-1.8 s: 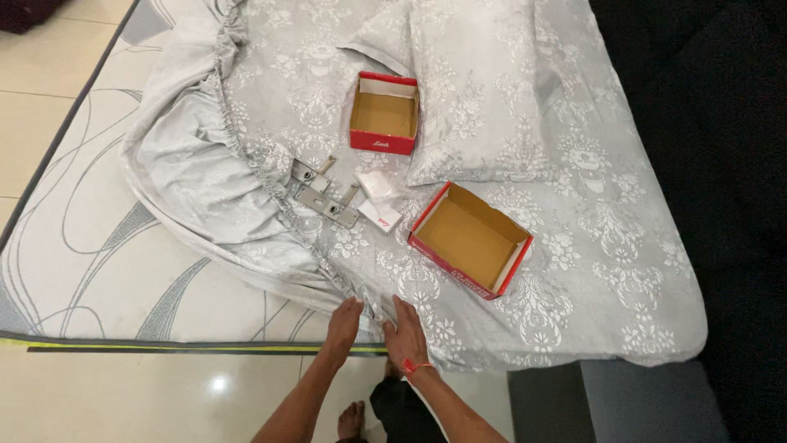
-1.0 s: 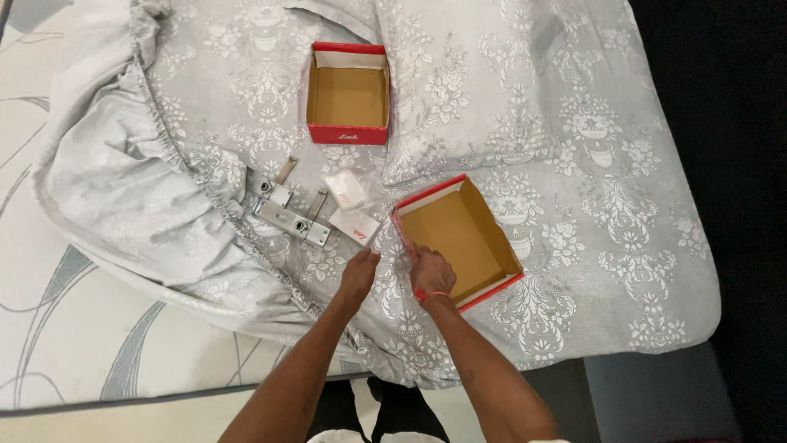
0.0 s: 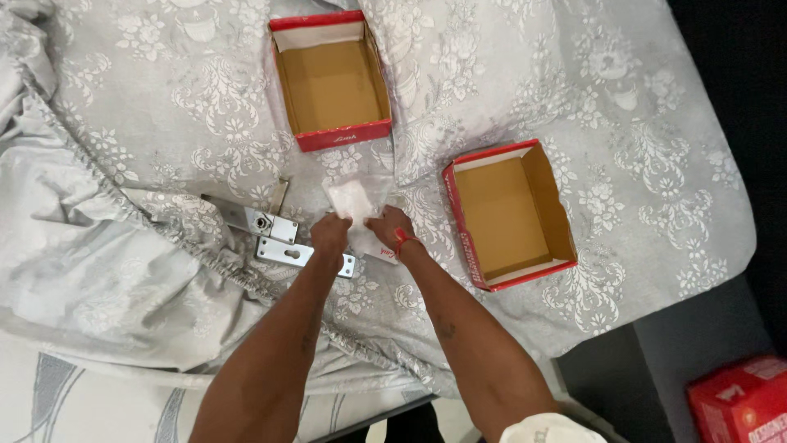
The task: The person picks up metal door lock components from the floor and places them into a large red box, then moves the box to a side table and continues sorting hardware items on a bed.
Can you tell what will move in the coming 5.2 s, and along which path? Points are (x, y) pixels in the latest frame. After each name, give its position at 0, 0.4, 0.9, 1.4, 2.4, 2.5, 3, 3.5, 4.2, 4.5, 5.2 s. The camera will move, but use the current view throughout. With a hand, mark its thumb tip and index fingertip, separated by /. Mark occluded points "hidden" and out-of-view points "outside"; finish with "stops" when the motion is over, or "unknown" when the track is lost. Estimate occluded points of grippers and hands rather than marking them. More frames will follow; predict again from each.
red cardboard box base: (510, 215) (510, 215) (510, 215) (510, 215) (510, 215) (510, 215) (510, 215) (510, 215) (495, 214) (495, 219) (473, 221)
white packet in clear plastic bag: (353, 201) (381, 197) (507, 183) (474, 183) (463, 194) stops
small white Link carton: (379, 250) (379, 250) (379, 250) (379, 250) (404, 251) (414, 246) (496, 170) (499, 170) (506, 203) stops
flat metal strike plate: hidden hidden (387, 187) (387, 187) (387, 187) (387, 187) (387, 187) (387, 187) (387, 187) (387, 187) (369, 219)
grey floral fitted bedsheet: (203, 252) (203, 252) (203, 252) (203, 252) (203, 252) (203, 252) (203, 252) (203, 252) (203, 252) (203, 252) (241, 243)
left hand: (349, 219)/(350, 220) (369, 219)/(361, 206) (476, 209)/(468, 190) (458, 225)/(444, 197) (395, 283)/(388, 263) (402, 285)/(391, 258) (485, 208)/(477, 192) (474, 223)/(473, 216) (452, 239)/(445, 218) (392, 244)/(394, 231) (299, 268)/(299, 244)
right hand: (367, 222)/(381, 223) (389, 227)/(398, 220) (498, 221)/(503, 212) (478, 215)/(475, 196) (410, 274)/(416, 250) (418, 271)/(425, 246) (496, 204)/(504, 179) (481, 220)/(483, 190) (488, 263)/(489, 262) (438, 247)/(438, 241) (393, 243)/(385, 225)

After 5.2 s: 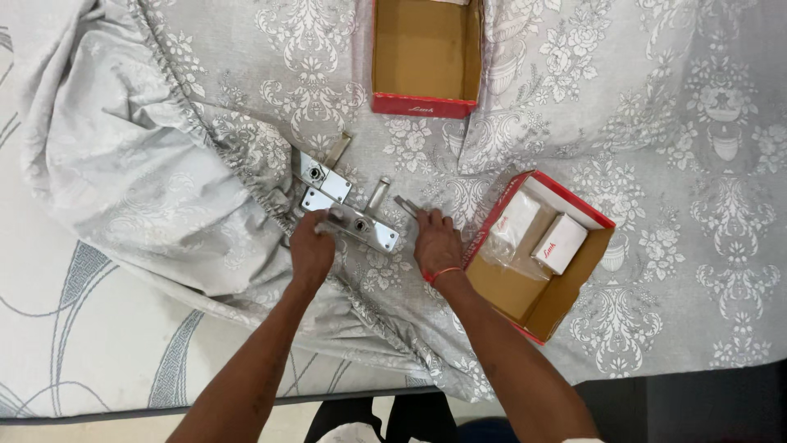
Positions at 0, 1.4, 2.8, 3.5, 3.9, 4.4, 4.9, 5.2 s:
red cardboard box base: (536, 256) (536, 256) (536, 256) (536, 256) (536, 256) (536, 256) (543, 234) (524, 230)
flat metal strike plate: (409, 208) (412, 264) (526, 235) stops
white Link carton with printed text: hidden (236, 344) hidden (225, 333) (285, 308) (415, 266) (527, 260) (518, 267)
grey floral fitted bedsheet: (273, 197) (207, 226) (247, 172) stops
left hand: (325, 236)/(330, 212) (210, 385)/(213, 353) (333, 281)/(331, 270) (198, 331)/(190, 333) (261, 314)/(259, 299) (395, 271)/(399, 244) (469, 259)/(476, 240) (387, 250)/(386, 235)
right hand: (425, 236)/(422, 214) (422, 293)/(418, 274) (375, 293)/(370, 279) (270, 326)/(268, 314) (290, 321)/(293, 304) (424, 276)/(429, 260) (539, 278)/(564, 258) (479, 253)/(486, 232)

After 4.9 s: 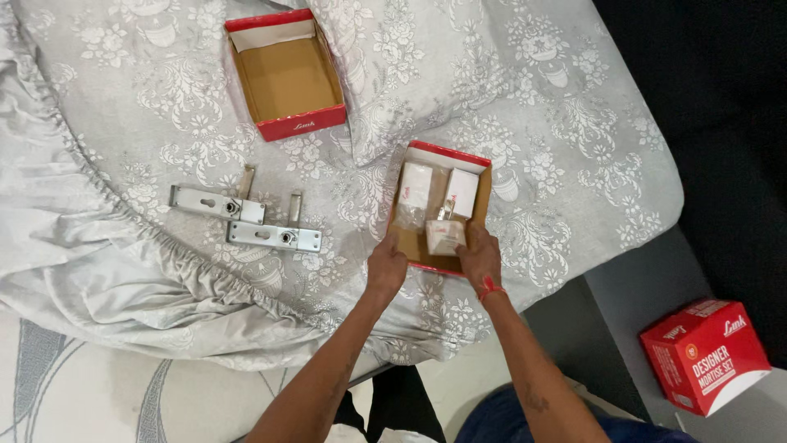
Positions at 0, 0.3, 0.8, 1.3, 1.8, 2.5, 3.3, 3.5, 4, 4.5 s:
red cardboard box base: (440, 208) (424, 212) stops
metal door handle with backplate: (274, 236) (274, 236) (271, 244) (280, 256) (281, 291) (374, 247) (420, 194) (424, 185) (403, 195) (403, 197)
metal door handle with backplate: (218, 204) (218, 204) (218, 204) (218, 204) (218, 204) (218, 204) (218, 204) (218, 204) (194, 221) (193, 222)
left hand: (394, 254)/(395, 237) (326, 279)/(323, 267) (294, 291)/(292, 281) (271, 276)/(295, 272) (255, 305)/(279, 298) (330, 244)/(356, 248) (359, 221)/(368, 223) (318, 231)/(325, 229) (249, 243)/(238, 235) (257, 244)/(245, 240)
right hand: (457, 246)/(469, 223) (396, 244)/(395, 224) (313, 253)/(317, 246) (331, 273)/(323, 261) (326, 320)/(314, 306) (379, 295)/(379, 279) (419, 234)/(427, 211) (388, 218)/(391, 193) (384, 217)/(382, 207) (389, 227)/(385, 222)

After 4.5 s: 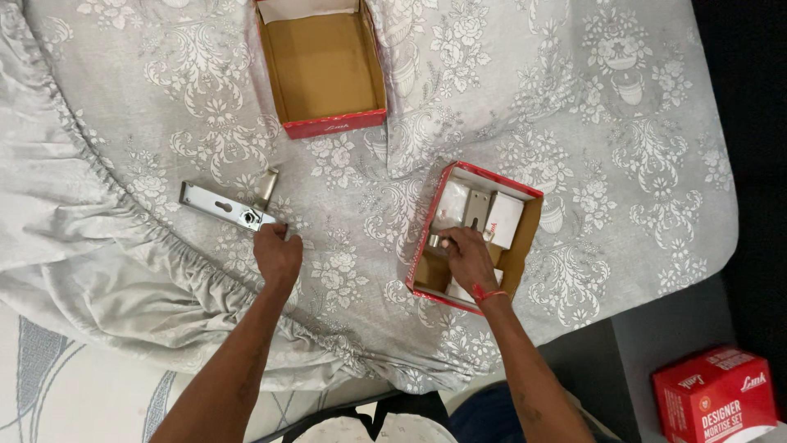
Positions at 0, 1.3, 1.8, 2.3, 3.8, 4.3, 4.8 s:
red cardboard box base: (475, 239) (475, 239) (475, 239) (485, 229) (493, 232) (497, 233) (476, 221)
metal door handle with backplate: (473, 221) (502, 223) (502, 223) (502, 223) (525, 240) (515, 247) (564, 253)
metal door handle with backplate: (228, 209) (472, 257) (484, 220) (465, 212) (504, 220) stops
left hand: (294, 235)/(281, 229) (436, 207)/(439, 197) (406, 274)/(405, 270) (411, 267)/(410, 261) (423, 260)/(421, 255) (438, 267)/(437, 263) (346, 157)/(342, 112)
right hand: (445, 242)/(441, 234) (434, 293)/(460, 269) (447, 248)/(463, 250) (437, 247)/(435, 249) (468, 257)/(464, 235) (484, 255)/(488, 245) (479, 286)/(489, 257)

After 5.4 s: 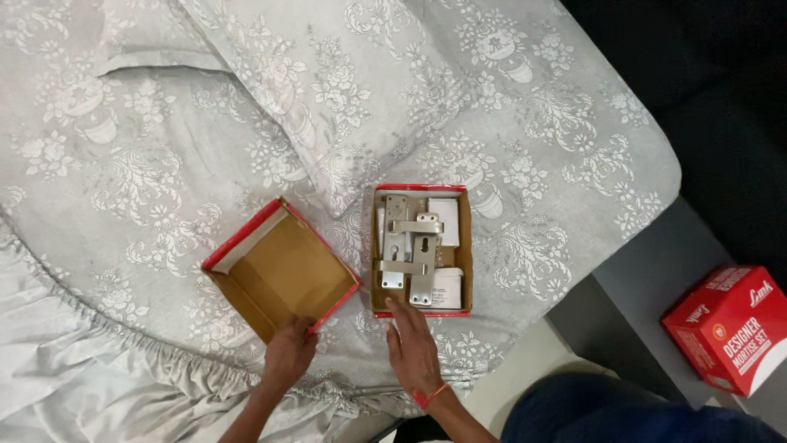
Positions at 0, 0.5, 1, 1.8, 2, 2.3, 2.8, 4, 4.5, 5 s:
red cardboard box base: (422, 251) (422, 251) (422, 251) (422, 251) (422, 251) (422, 251) (430, 318) (412, 335) (408, 366) (432, 412)
red Link box lid: (282, 271) (386, 222) (454, 245) (436, 245) (435, 244) (433, 247) (427, 245) (408, 264) (404, 295) (447, 340)
left hand: (311, 326)/(311, 317) (394, 324)/(400, 307) (410, 285)/(406, 272) (395, 283)/(394, 278) (392, 282)/(387, 278) (390, 281)/(383, 281) (388, 281)/(380, 280) (350, 263)/(371, 264) (342, 289)/(356, 287) (385, 304)/(386, 296)
right hand: (392, 327)/(391, 300) (444, 265)/(402, 257) (501, 258)/(482, 252) (484, 258)/(483, 245) (482, 258)/(484, 247) (478, 259)/(479, 251) (467, 254)/(475, 247) (442, 260)/(438, 247) (432, 283)/(426, 274) (477, 329)/(466, 310)

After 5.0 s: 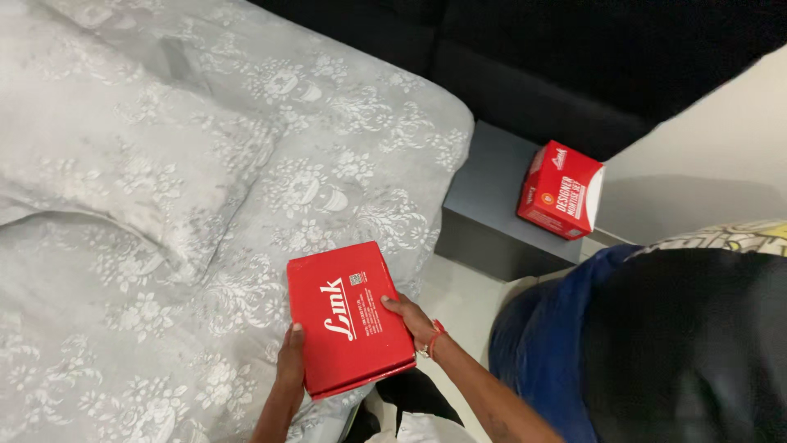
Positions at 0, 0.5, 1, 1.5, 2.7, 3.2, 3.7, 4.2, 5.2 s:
red cardboard box base: (364, 383) (466, 324) (531, 269) hidden (541, 204) hidden hidden hidden hidden
red Link box lid: (350, 317) (480, 260) (561, 206) (556, 178) (571, 153) (571, 153) hidden hidden hidden
left hand: (297, 323)/(306, 318) (414, 246)/(414, 243) (496, 196)/(487, 205) (496, 189)/(484, 199) (454, 223)/(453, 232) (381, 338)/(385, 338) outside outside outside
right hand: (384, 297)/(377, 290) (502, 257)/(488, 255) (566, 222)/(549, 224) (568, 201)/(549, 204) (513, 213)/(530, 193) (395, 335)/(388, 306) outside outside outside

